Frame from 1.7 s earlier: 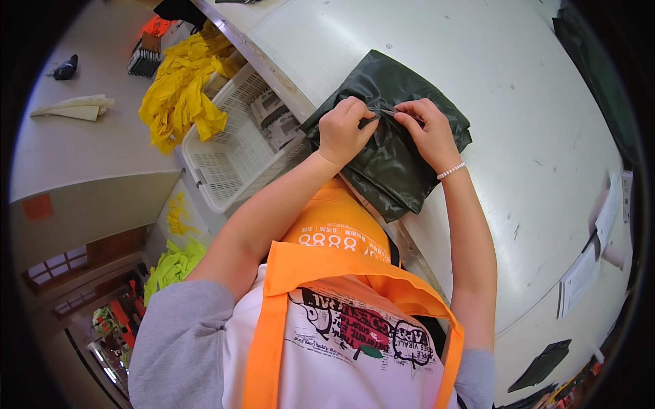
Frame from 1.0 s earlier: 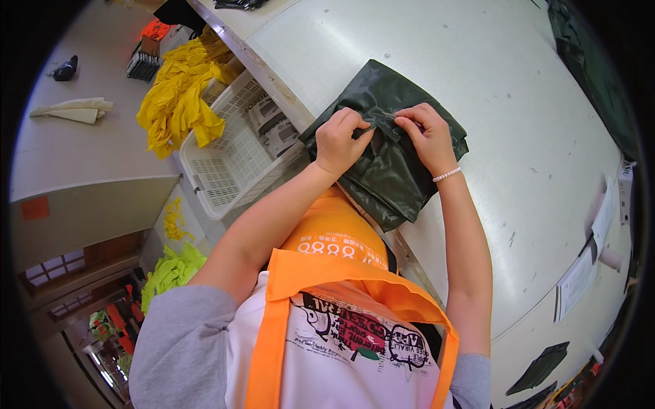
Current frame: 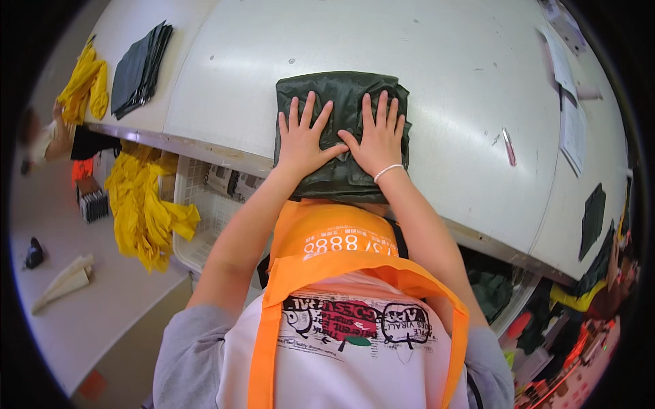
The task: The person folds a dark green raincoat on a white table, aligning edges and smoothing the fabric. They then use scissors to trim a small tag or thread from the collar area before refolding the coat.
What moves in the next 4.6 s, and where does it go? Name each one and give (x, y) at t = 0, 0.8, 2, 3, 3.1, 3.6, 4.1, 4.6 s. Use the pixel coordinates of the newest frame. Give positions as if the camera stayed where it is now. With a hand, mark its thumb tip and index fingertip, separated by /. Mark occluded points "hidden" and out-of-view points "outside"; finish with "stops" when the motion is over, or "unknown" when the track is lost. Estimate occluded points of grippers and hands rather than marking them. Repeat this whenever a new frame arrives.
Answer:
folded dark green raincoat: (342, 135) (331, 138) (260, 82) (351, 139) (327, 138) (295, 126) (326, 158) hidden
dark green zip pouch with Poseidon label: (136, 72) (136, 72) (122, 72) (239, 61) (235, 61) (224, 63) (221, 81) (226, 74)
left hand: (344, 147)/(331, 103) (290, 167)/(283, 162) (158, 71)/(147, 70) (296, 92)/(296, 90) (294, 88)/(294, 87) (251, 115)/(252, 103) (294, 169)/(285, 167) (328, 137)/(327, 133)
right hand: (342, 134)/(368, 97) (358, 150)/(389, 143) (269, 121)/(264, 78) (340, 193)/(363, 156) (329, 197)/(343, 154) (300, 144)/(311, 115) (313, 121)/(324, 108) (291, 131)/(299, 107)

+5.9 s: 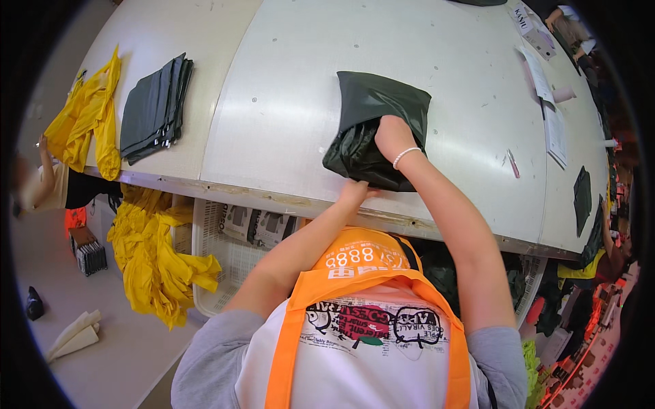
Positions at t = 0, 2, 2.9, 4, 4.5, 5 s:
folded dark green raincoat: (364, 153) (385, 170) (410, 185) (436, 171) (436, 157) (432, 177)
dark green zip pouch with Poseidon label: (381, 115) (388, 122) (391, 136) (407, 138) (404, 127) (388, 144)
left hand: (369, 177)/(372, 174) (384, 156)/(374, 153) (385, 187)/(413, 174) (408, 169)/(436, 152) (406, 152)/(437, 141) (404, 188)/(418, 178)
right hand: (378, 131)/(382, 133) (395, 165)/(402, 156) (395, 200)/(391, 195) (408, 180)/(405, 195) (411, 172)/(412, 171) (433, 199)/(441, 193)

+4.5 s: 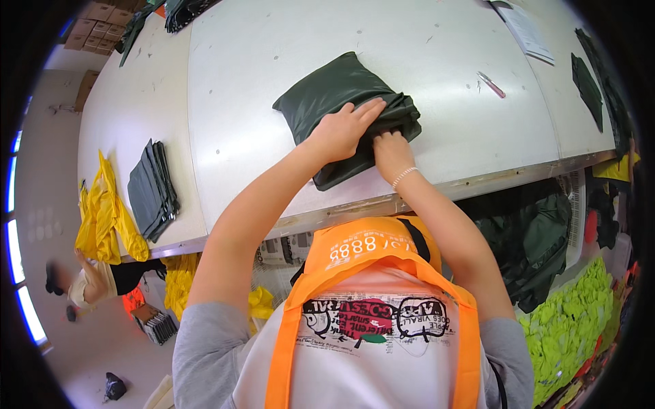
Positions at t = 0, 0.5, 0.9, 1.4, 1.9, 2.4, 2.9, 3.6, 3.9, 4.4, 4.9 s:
folded dark green raincoat: (391, 121) (399, 143) (367, 173) (392, 154) (399, 132) (406, 138) hidden hidden hidden hidden hidden
dark green zip pouch with Poseidon label: (343, 110) (340, 133) (345, 132) (356, 137) (361, 140) (357, 154) (363, 165) (367, 174) (370, 177) (363, 165) (386, 147)
left hand: (353, 135)/(378, 107) (377, 166)/(389, 149) (378, 154)/(396, 141) (389, 160)/(406, 142) (402, 177)/(408, 151) (400, 144)/(403, 124) (401, 140)/(393, 119) (369, 114)/(369, 103) (372, 105)/(368, 107) (370, 102)/(365, 108) (389, 141)/(372, 126)
right hand: (376, 147)/(378, 145) (408, 166)/(414, 156) (359, 207)/(364, 206) (386, 198)/(389, 198) (405, 207)/(404, 206) (413, 153)/(417, 141) (400, 122)/(398, 119) (384, 113)/(383, 112) (380, 104)/(377, 102) (406, 189)/(413, 190) (448, 140)/(430, 142)

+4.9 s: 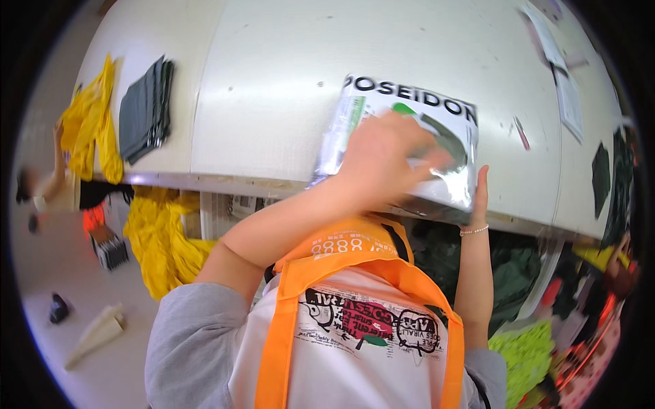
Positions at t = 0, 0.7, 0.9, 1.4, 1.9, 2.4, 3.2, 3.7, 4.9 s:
dark green zip pouch with Poseidon label: (401, 145) (286, 251) (262, 230) (274, 212) stops
dark green hooded raincoat: hidden hidden hidden hidden hidden (458, 251) (501, 267) (474, 285) (512, 309)
left hand: (425, 148)/(413, 127) (257, 288)/(249, 294) (235, 267)/(231, 276) (249, 234)/(250, 235) (365, 217)/(363, 218) (481, 216)/(486, 182) (487, 257)/(496, 226) (468, 299)/(473, 297) (455, 246)/(477, 223)
right hand: (469, 167)/(449, 160) (272, 250)/(264, 216) (246, 225)/(246, 197) (287, 243)/(286, 229) (429, 243)/(430, 241) (456, 246)/(461, 240) (481, 303)/(485, 295) (500, 291)/(502, 269) outside

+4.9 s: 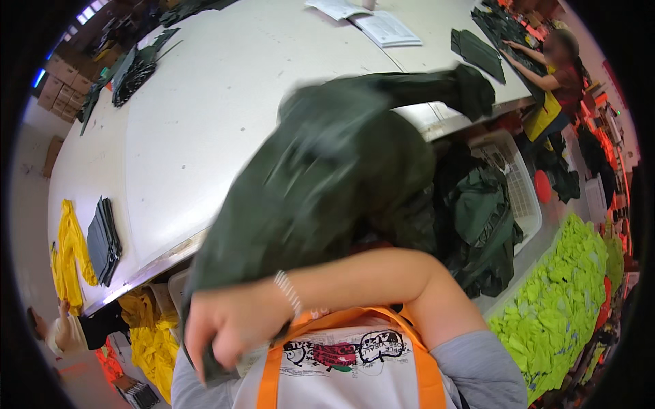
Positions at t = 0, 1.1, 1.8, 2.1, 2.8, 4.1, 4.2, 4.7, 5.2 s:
pink thread snips: (344, 88) (344, 88) (344, 88) (344, 88) (344, 88) hidden hidden hidden (360, 80)
dark green hooded raincoat: (322, 179) (363, 150) (275, 342) (324, 259) (410, 229) (208, 145) (228, 137) (266, 160) (253, 153)
left hand: (242, 181)/(244, 156) (222, 141)/(192, 119) (300, 386)/(290, 390) (317, 296)/(310, 274) (301, 181)/(286, 160) (74, 156)/(75, 152) (113, 124)/(112, 128) (181, 135)/(175, 138) (234, 176)/(231, 178)

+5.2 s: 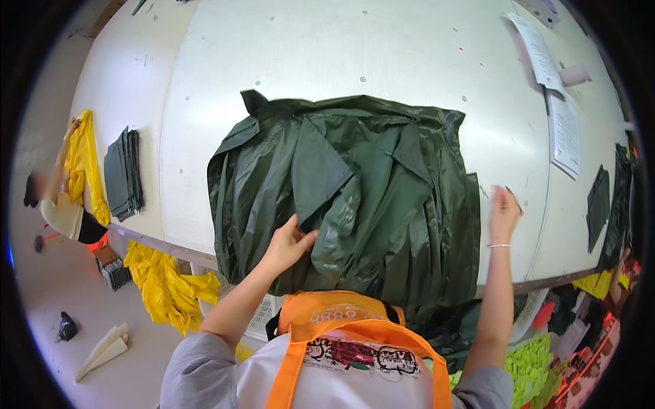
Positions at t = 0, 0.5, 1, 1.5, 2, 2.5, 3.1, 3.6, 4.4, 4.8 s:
dark green hooded raincoat: (346, 199) (329, 210) (324, 213) (346, 206) (360, 193) (343, 183) (337, 201) (337, 206) (346, 183) (347, 196)
left hand: (313, 234)/(306, 226) (282, 206)/(309, 197) (346, 254)/(352, 251) (255, 199)/(248, 203) (275, 98)/(267, 105) (245, 183)/(258, 204) (324, 225)/(336, 233) (268, 199)/(292, 199) (332, 141)/(343, 116) (357, 196)/(346, 201)
right hand: (492, 194)/(491, 190) (446, 196)/(447, 203) (342, 215)/(350, 223) (453, 131)/(454, 125) (467, 117)/(472, 123) (424, 171)/(432, 161) (350, 206)/(358, 206) (367, 180)/(370, 181) (422, 156)/(431, 139) (479, 141)/(480, 139)

